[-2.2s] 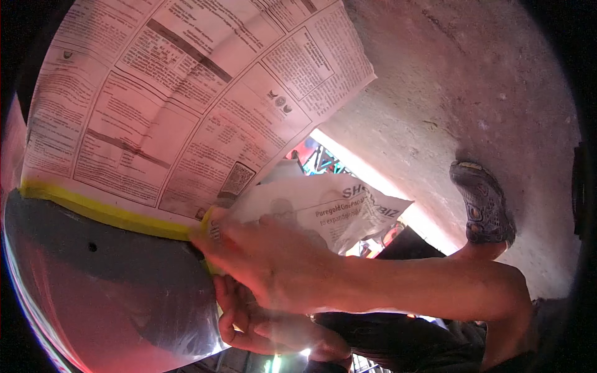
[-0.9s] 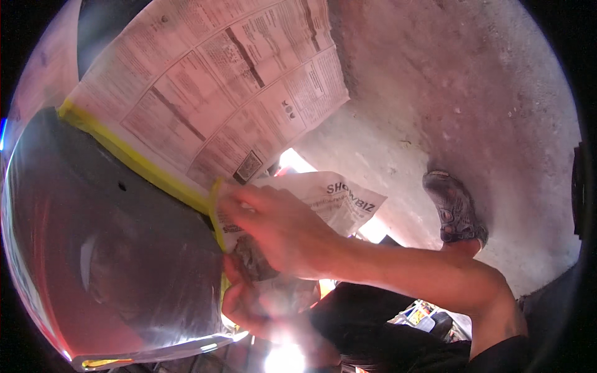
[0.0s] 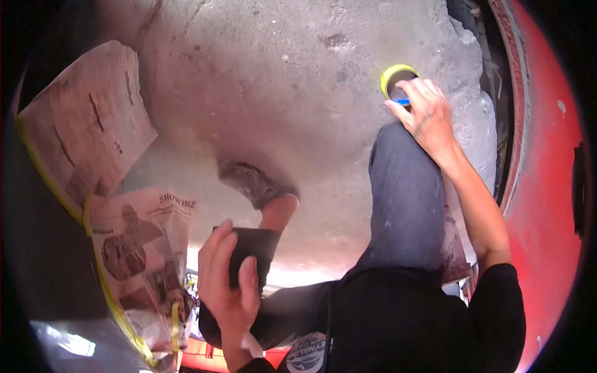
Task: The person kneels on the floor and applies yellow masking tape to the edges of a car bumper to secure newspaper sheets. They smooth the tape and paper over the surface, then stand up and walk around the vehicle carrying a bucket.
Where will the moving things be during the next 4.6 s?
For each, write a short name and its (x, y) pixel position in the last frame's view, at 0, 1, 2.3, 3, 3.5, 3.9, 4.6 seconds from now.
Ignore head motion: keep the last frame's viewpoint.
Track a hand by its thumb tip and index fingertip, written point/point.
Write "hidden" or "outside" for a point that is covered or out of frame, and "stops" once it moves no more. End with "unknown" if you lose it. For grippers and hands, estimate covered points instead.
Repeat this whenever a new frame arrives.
yellow masking tape roll: (400, 84) (334, 75) hidden hidden hidden hidden hidden
short strip of yellow tape: hidden (228, 195) (90, 242) (85, 237) (86, 244) (85, 244) (85, 238)
left hand: (248, 257)/(232, 235) (222, 217)/(215, 214) (129, 281)/(108, 278) (123, 249)/(92, 261) (122, 246)/(88, 264) (122, 243)/(89, 265) (124, 241)/(90, 255)
right hand: (397, 100)/(402, 92) (335, 100)/(327, 88) (99, 230)/(98, 228) (91, 226)/(91, 224) (90, 235)/(90, 227) (86, 234)/(87, 228) (84, 221)/(89, 211)

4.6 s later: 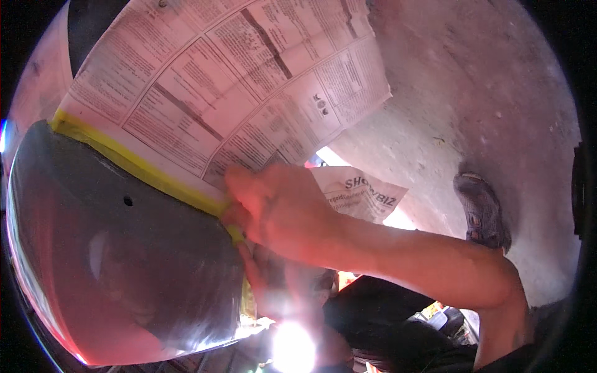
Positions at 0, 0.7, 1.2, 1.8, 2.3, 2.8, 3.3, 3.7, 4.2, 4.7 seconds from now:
yellow masking tape roll: hidden hidden hidden hidden hidden hidden outside (311, 355) (302, 361) (293, 346)
short strip of yellow tape: (232, 228) (236, 188) (234, 197) hidden hidden hidden hidden hidden hidden hidden
left hand: (291, 262)/(236, 243) (286, 263)/(250, 240) (279, 275)/(261, 248) (339, 319)/(295, 306) (308, 322)/(276, 315) (312, 303)/(270, 298) (321, 304)/(292, 306) (312, 309)/(289, 313) (311, 330)/(294, 332) (318, 353)/(310, 339)
right hand: (235, 208)/(247, 196) (261, 233)/(231, 197) (268, 255)/(245, 224) unknown

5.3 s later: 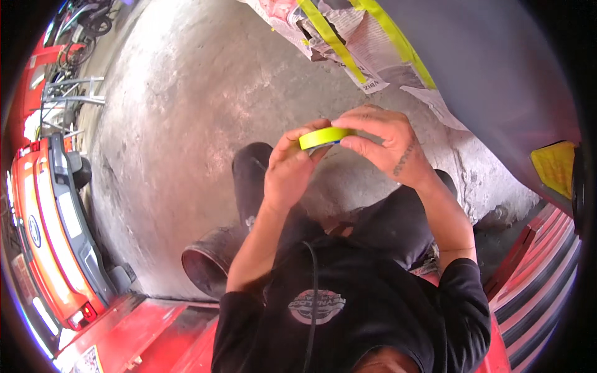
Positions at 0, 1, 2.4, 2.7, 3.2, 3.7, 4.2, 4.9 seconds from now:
yellow masking tape roll: (325, 138) (273, 144) (301, 129) (285, 136) (283, 135) (282, 133) (280, 135) (277, 135)
left hand: (302, 153)/(310, 131) (260, 144)/(272, 128) (289, 151)/(295, 136) (271, 130)/(281, 128) (282, 133)/(289, 134) (275, 127)/(285, 129) (264, 122)/(277, 124) (267, 131)/(282, 129)
right hand: (348, 146)/(340, 126) (294, 160)/(288, 138) (316, 141)/(311, 137) (306, 149)/(307, 132) (298, 150)/(298, 141) (300, 147)/(299, 139) (297, 149)/(297, 139) (294, 150)/(290, 139)

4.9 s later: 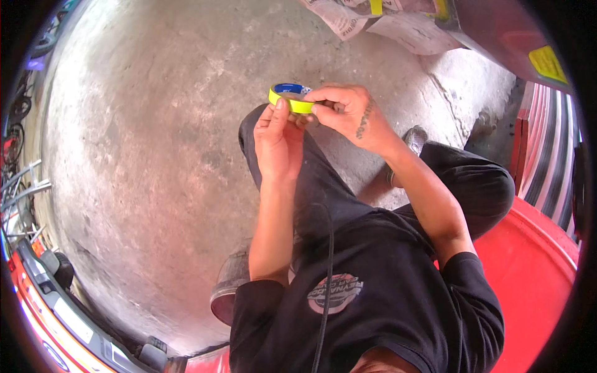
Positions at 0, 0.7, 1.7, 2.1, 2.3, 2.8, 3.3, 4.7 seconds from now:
yellow masking tape roll: (292, 99) (287, 95) (308, 96) (318, 88) (340, 82) (415, 57) (407, 42) (400, 22)
left hand: (273, 101)/(290, 93) (282, 104)/(289, 99) (318, 117)/(321, 101) (334, 101)/(335, 90) (333, 99)/(335, 88) outside outside outside
right hand: (319, 110)/(307, 101) (315, 103)/(306, 95) (330, 104)/(328, 94) (346, 91)/(344, 83) (367, 85)/(361, 74) (422, 76)/(421, 64) (408, 61)/(410, 45) (409, 36)/(402, 9)

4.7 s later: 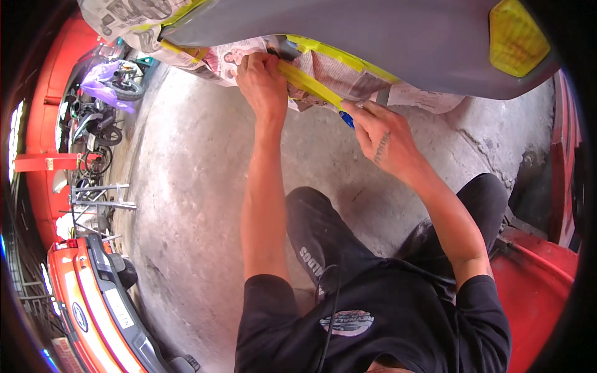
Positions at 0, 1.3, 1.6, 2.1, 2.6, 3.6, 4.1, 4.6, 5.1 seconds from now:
yellow masking tape roll: (350, 116) (350, 106) (342, 130) (341, 126) (332, 119) (337, 103) (337, 105) (339, 104) (359, 179)
left hand: (273, 59)/(270, 59) (319, 84)/(291, 66) (321, 85)/(293, 66) (310, 119)/(303, 111) (259, 71)/(256, 71) (272, 71)/(265, 68) (278, 69)/(263, 65) (314, 89)/(282, 71) (319, 90)/(292, 72)
right hand: (362, 123)/(348, 103) (349, 119)/(341, 99) (347, 131)/(341, 121) (357, 143)/(349, 122) (340, 137)/(330, 114) (340, 118)/(327, 99) (341, 120)/(326, 100) (339, 121)/(328, 100) (358, 177)/(351, 165)

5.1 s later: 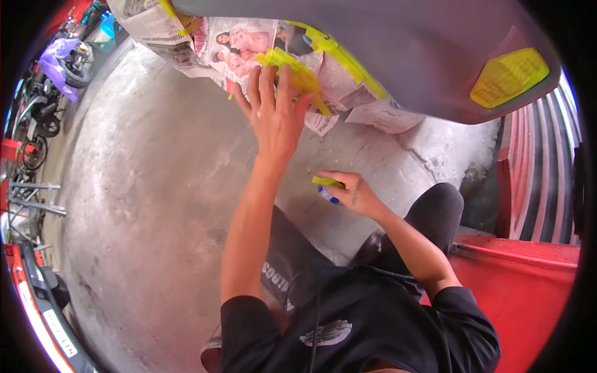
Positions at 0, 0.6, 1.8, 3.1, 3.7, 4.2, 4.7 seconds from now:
yellow masking tape roll: (328, 189) (379, 180) (334, 111) (369, 141) (333, 112) stops
left hand: (307, 94)/(290, 70) (346, 74)/(329, 47) (298, 53)/(300, 25) (311, 43)/(304, 25) (314, 39)/(316, 26) (307, 38)/(305, 23) (313, 40)/(313, 27)
right hand: (329, 187)/(320, 175) (390, 184)/(382, 172) (328, 83)/(351, 45) (372, 116)/(375, 84) (332, 82)/(346, 44) (340, 87)/(349, 45) (341, 83)/(346, 42)

